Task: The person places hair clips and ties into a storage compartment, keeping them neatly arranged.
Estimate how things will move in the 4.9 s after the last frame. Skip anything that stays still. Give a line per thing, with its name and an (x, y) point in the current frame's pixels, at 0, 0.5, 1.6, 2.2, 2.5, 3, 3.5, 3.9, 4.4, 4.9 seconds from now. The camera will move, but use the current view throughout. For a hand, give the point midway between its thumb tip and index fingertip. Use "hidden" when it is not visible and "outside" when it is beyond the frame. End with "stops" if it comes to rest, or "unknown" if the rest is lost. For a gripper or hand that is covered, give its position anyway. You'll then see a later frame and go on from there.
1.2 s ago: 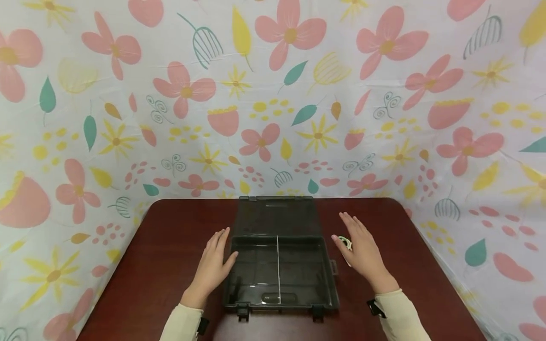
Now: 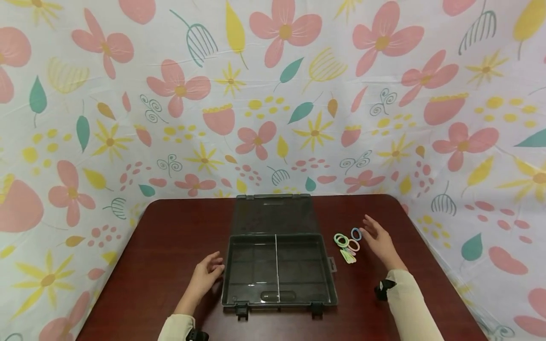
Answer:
blue hair tie: (356, 234) (356, 234) (354, 236) (356, 234) (356, 229) (346, 226) (332, 226) (322, 225) (301, 227) (276, 231)
right hand: (372, 222) (373, 224) (367, 236) (369, 233) (368, 228) (358, 223) (344, 222) (333, 221) (312, 222) (287, 225)

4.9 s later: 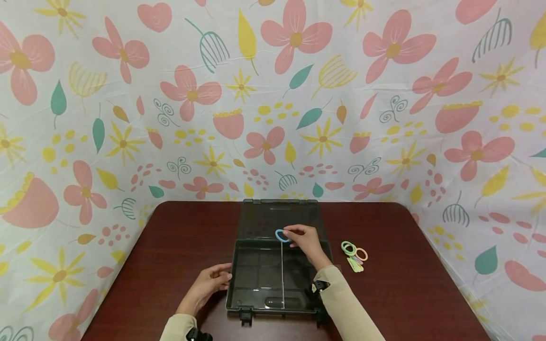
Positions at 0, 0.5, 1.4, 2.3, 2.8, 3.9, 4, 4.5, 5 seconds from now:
blue hair tie: (282, 236) (260, 237) (244, 249) (243, 253) stops
right hand: (293, 230) (273, 234) (256, 247) (255, 251) (255, 251) (320, 216) (331, 217) (359, 231) (362, 240)

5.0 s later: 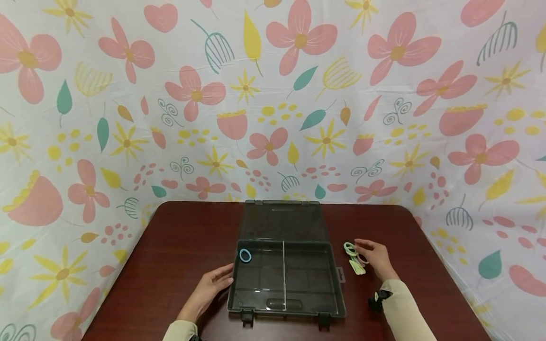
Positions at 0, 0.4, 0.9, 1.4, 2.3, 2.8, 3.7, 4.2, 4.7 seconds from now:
mint green hair tie: (350, 247) (348, 250) (349, 249) (350, 248) (348, 238) (334, 229) (286, 232) (265, 239) (249, 247)
right hand: (364, 243) (361, 246) (361, 247) (362, 244) (360, 233) (348, 225) (299, 229) (278, 235) (262, 243)

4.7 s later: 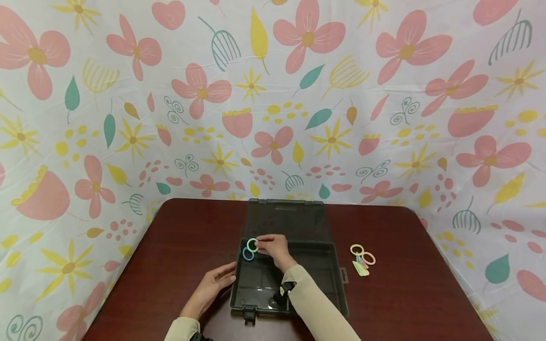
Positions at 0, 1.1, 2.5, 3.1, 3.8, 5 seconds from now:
right hand: (265, 242) (266, 250) (280, 230) (318, 219) (359, 227) (372, 246)

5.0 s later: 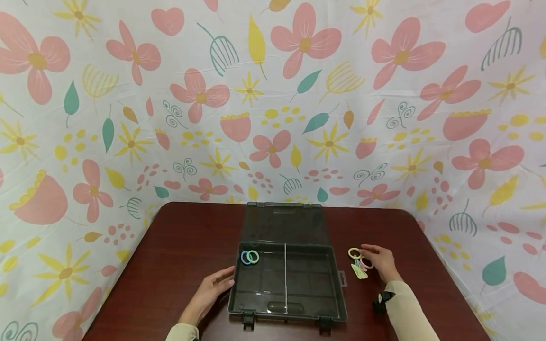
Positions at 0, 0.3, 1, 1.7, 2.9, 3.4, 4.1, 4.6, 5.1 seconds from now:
pale yellow hair tie: (355, 253) (354, 253) (357, 253) (352, 241) (278, 241) (261, 247) (256, 251) (258, 253) (259, 256)
right hand: (370, 249) (368, 250) (370, 249) (360, 235) (292, 236) (274, 244) (269, 250) stops

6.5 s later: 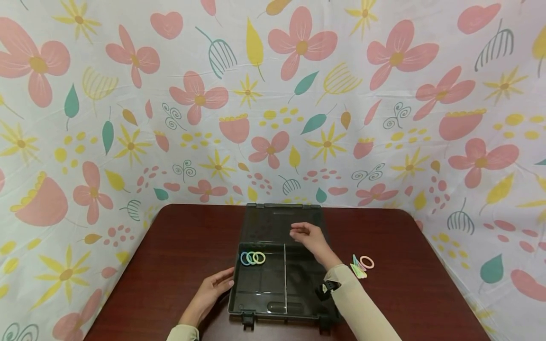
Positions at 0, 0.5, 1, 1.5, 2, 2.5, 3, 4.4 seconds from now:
peach hair tie: (367, 262) (367, 262) (367, 262) (367, 262) (367, 262) (366, 263) (369, 262) (337, 243)
right hand: (300, 230) (336, 229) (364, 238) (381, 247) (382, 256) (380, 260) (380, 259) (347, 237)

